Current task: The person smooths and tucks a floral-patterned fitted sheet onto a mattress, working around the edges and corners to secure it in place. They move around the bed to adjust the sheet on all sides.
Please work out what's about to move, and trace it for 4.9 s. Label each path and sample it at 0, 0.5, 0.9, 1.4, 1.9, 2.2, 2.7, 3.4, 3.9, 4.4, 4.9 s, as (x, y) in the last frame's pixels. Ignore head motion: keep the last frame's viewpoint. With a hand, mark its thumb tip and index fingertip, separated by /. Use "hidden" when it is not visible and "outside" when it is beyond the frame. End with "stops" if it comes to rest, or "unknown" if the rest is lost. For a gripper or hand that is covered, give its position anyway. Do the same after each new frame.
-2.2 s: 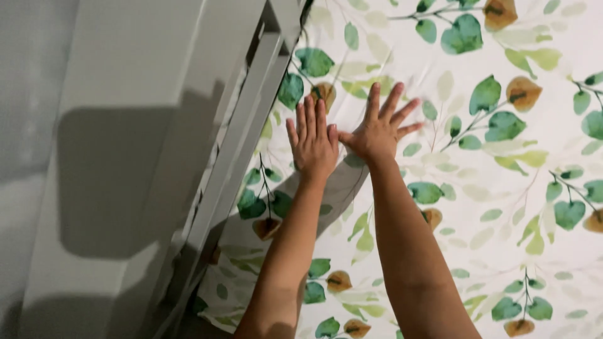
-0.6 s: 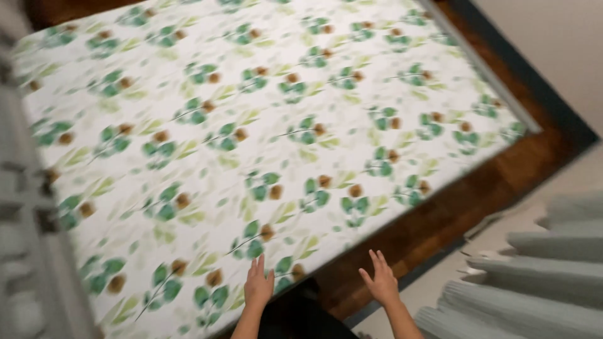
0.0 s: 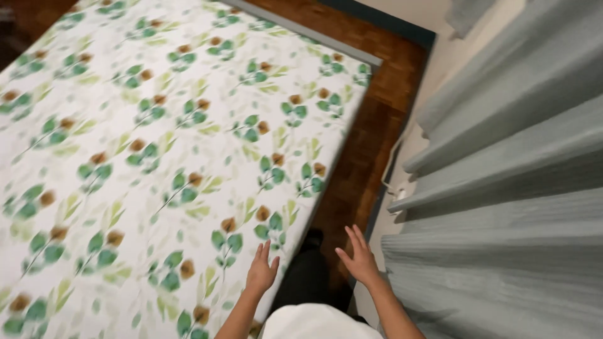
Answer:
left hand: (277, 259)/(268, 241) outside outside outside/(277, 326) (301, 295)/(295, 276) (302, 270)/(293, 254) (298, 250)/(283, 243) (253, 198)/(236, 193) (211, 158)/(193, 156) (168, 149)/(151, 154) (88, 120)/(64, 123)
right hand: (338, 250)/(347, 229) outside outside outside/(326, 334) (338, 295)/(344, 282) (338, 270)/(341, 257) (329, 239)/(325, 225) (276, 183)/(269, 172) (230, 136)/(221, 130) (161, 116)/(147, 112) (108, 94)/(94, 89)

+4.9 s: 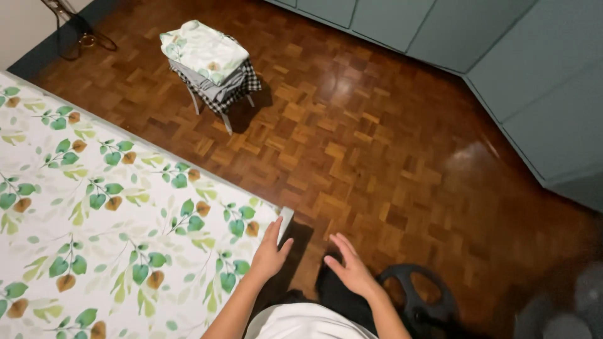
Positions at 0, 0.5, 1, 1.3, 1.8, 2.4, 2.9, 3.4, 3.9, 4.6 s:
left hand: (290, 243)/(280, 219) (304, 198)/(288, 183) (271, 159)/(252, 155) (228, 133)/(212, 129) (174, 116)/(161, 122) (111, 94)/(102, 105) (38, 63)/(30, 73) (27, 56)/(25, 70) (18, 60)/(17, 71) (11, 94)/(1, 102)
right hand: (328, 260)/(331, 238) (348, 182)/(344, 164) (297, 136)/(286, 125) (255, 114)/(246, 108) (205, 78)/(200, 78) (127, 61)/(118, 59) (62, 45)/(65, 51) (28, 23)/(32, 34) (6, 51)/outside (14, 104)/outside

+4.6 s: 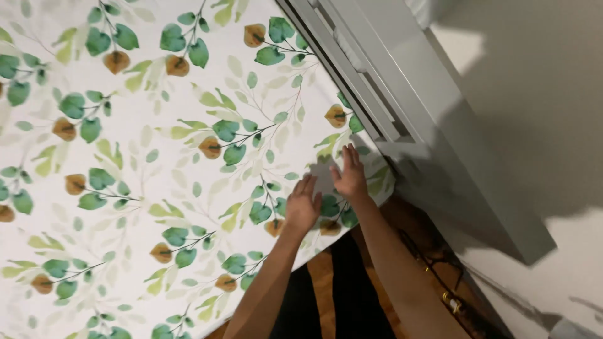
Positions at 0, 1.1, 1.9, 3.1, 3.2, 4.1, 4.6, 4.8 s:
white leaf-patterned fitted sheet: (174, 160) (193, 160) (188, 157) (188, 159) (186, 160) (187, 170) (184, 162) (181, 160)
left hand: (320, 194)/(316, 176) (325, 172)/(325, 155) (320, 156)/(298, 119) (318, 140)/(298, 115) (312, 133)/(293, 110) (309, 127)/(291, 106) stops
right hand: (331, 167)/(344, 147) (335, 147)/(354, 134) (319, 130)/(325, 97) (317, 117)/(308, 86) (314, 113)/(306, 78) (310, 77)/(314, 56) (303, 89)/(290, 50) (295, 78)/(291, 37)

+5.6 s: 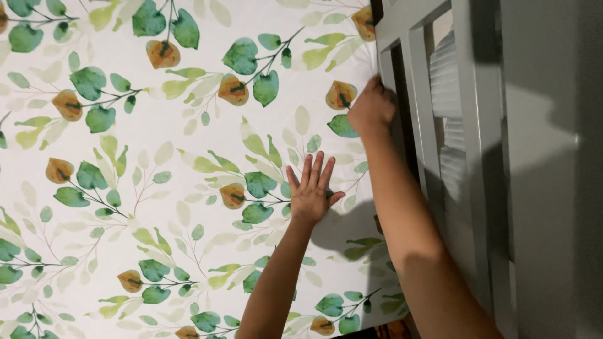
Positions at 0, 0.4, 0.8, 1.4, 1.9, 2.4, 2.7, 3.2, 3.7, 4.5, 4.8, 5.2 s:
white leaf-patterned fitted sheet: (193, 169) (198, 166) (198, 162) (191, 166) (189, 161) (187, 161) (185, 168) (193, 175) (195, 179) (200, 188) stops
left hand: (345, 195)/(333, 158) (341, 165)/(333, 132) (340, 155)/(332, 126) (338, 153)/(329, 125) (339, 152)/(331, 124) (339, 152)/(330, 123) (338, 157)/(326, 129) (330, 197)/(318, 170) (326, 201)/(315, 173) (324, 200)/(312, 173) (321, 219)/(309, 193) (320, 220)/(308, 193)
right hand: (354, 103)/(378, 77) (347, 136)/(351, 94) (336, 99)/(370, 58) (327, 75)/(374, 51) (341, 99)/(363, 60) (343, 71)/(373, 42) (353, 77)/(377, 70) (354, 187)/(377, 169) (358, 180)/(387, 155) (367, 216)/(380, 194) (353, 241)/(379, 210) (362, 206)/(385, 178)

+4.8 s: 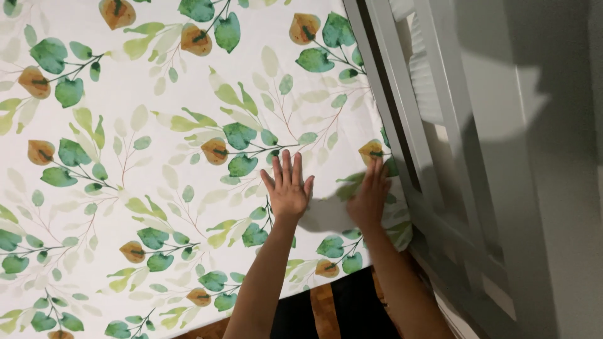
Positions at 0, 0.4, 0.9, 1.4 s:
right hand: (351, 197)/(372, 160) (355, 161)/(373, 128) (362, 140)/(375, 121) (359, 195)/(372, 174)

